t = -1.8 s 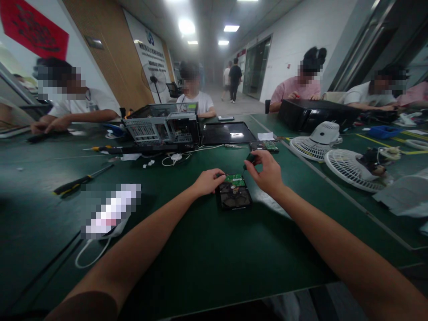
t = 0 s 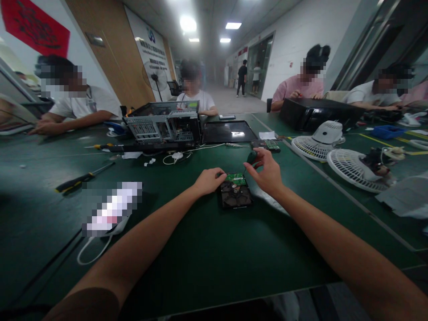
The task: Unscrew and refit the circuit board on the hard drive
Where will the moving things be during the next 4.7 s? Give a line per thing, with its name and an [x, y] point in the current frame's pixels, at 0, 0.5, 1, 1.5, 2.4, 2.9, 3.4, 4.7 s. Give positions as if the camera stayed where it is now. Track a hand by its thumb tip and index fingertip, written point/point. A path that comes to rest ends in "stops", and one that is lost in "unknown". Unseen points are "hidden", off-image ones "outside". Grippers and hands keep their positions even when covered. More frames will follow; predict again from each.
dark green-handled screwdriver: [251, 159] [253, 158] [297, 161] [282, 165] [268, 165] [247, 179] [249, 176] [255, 165]
right hand: [246, 165]/[253, 150] [251, 161]/[259, 146] [293, 161]/[295, 159] [280, 165]/[279, 161] [263, 166]/[263, 166] [244, 179]/[242, 178] [245, 176]/[243, 176] [251, 157]/[251, 164]

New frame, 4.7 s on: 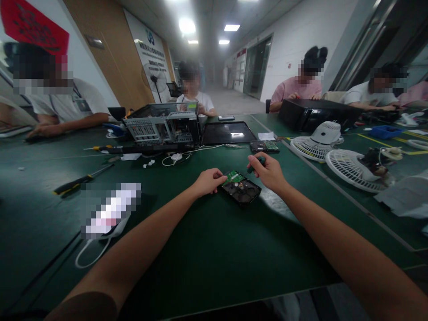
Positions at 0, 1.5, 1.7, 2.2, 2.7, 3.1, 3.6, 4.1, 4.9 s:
right hand: [251, 157]/[251, 164] [254, 153]/[247, 155] [254, 154]/[248, 158] [250, 158]/[244, 157] [255, 152]/[246, 156] [250, 157]/[247, 162] [252, 154]/[246, 158] stops

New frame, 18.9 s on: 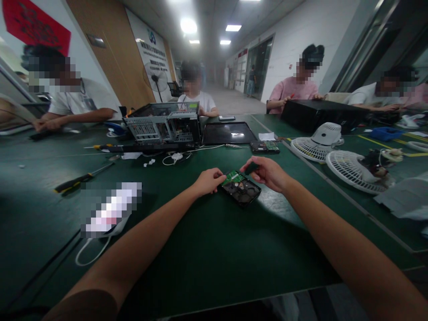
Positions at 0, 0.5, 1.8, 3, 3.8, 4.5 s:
right hand: [251, 157]/[247, 166] [254, 153]/[244, 161] [253, 154]/[247, 164] [257, 150]/[247, 159] [257, 152]/[259, 152] [255, 157]/[256, 154]

